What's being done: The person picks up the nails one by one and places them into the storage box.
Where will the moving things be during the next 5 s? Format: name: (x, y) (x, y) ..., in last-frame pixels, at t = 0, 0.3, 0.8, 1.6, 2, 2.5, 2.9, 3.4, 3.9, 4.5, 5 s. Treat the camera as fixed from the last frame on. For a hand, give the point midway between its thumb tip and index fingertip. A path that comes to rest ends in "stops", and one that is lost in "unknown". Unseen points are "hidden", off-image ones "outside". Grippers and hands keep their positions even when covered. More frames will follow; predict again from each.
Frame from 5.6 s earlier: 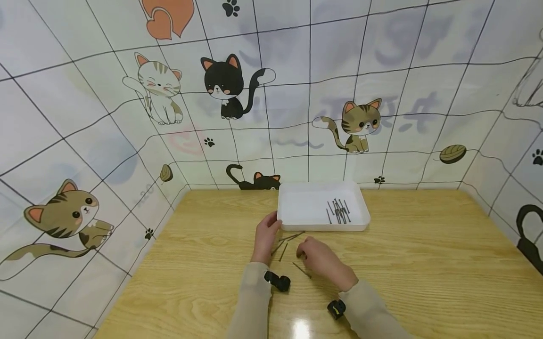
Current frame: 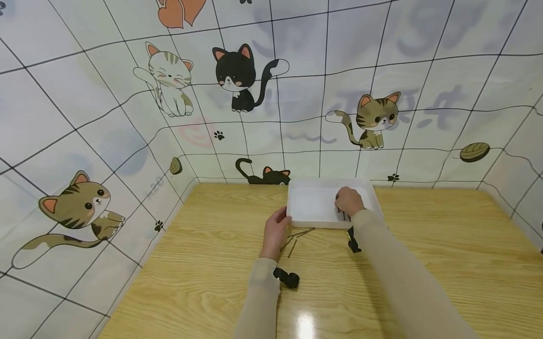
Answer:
dark metal nail: (306, 232) (306, 232) (306, 232) (306, 232) (306, 232) (306, 232) (306, 232) hidden hidden (312, 250) (313, 251)
dark metal nail: (296, 234) (296, 234) (296, 234) (296, 234) (296, 234) (296, 234) (296, 234) (296, 234) (296, 234) (303, 241) (311, 235)
right hand: (340, 201) (338, 197) (334, 193) (323, 210) (321, 214) (318, 219) (308, 230) (303, 242) (307, 244) (316, 247) (319, 253)

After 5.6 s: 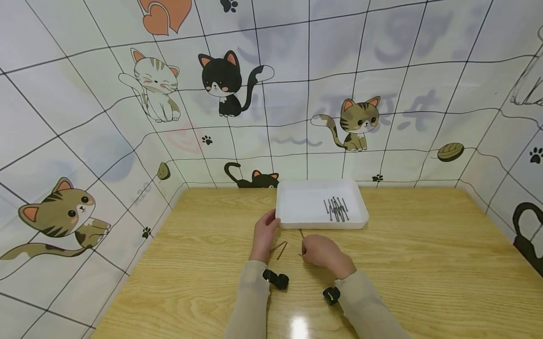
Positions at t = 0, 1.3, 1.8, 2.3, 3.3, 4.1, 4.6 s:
dark metal nail: (301, 254) (308, 248) (316, 223) (325, 204) (321, 210) hidden hidden
right hand: (309, 258) (308, 247) (314, 219) (328, 197) (323, 206) stops

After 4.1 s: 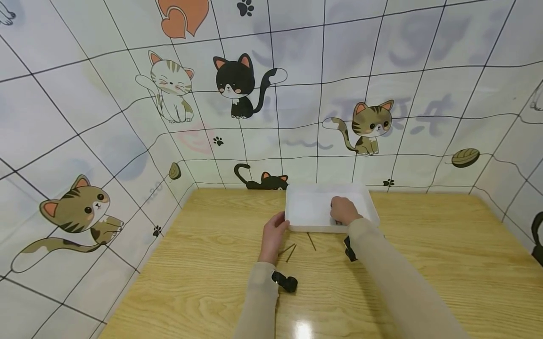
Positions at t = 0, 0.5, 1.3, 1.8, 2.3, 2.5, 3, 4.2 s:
right hand: (337, 209) (336, 208) (329, 202) (324, 208) (321, 217) (321, 220) (322, 223) (313, 238)

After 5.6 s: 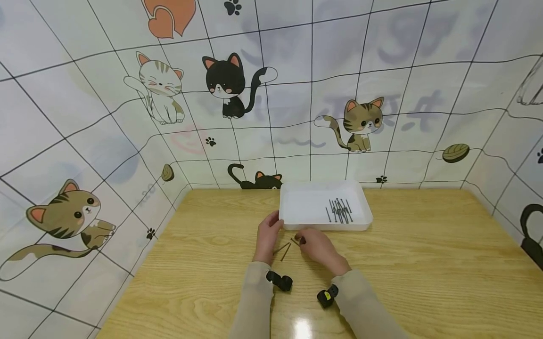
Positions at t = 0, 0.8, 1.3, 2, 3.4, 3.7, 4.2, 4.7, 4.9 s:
dark metal nail: (296, 242) (295, 248) (299, 240) (313, 214) (324, 205) (323, 206) (322, 208) (324, 207) (326, 206)
right hand: (302, 242) (307, 252) (306, 243) (316, 214) (327, 202) (327, 203) (327, 204) (329, 201) (329, 199)

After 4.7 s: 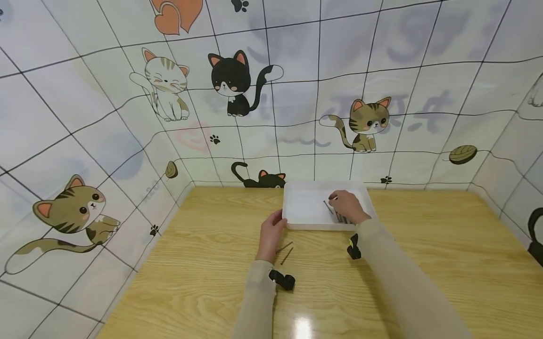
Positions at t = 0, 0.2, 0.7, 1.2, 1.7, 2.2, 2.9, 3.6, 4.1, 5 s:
dark metal nail: (287, 256) (287, 256) (287, 256) (287, 256) (287, 256) (287, 256) (287, 256) (285, 257) (292, 260) (298, 249)
right hand: (333, 200) (333, 199) (329, 200) (322, 207) (316, 216) (308, 223) (299, 244) (290, 261) (295, 264) (301, 252)

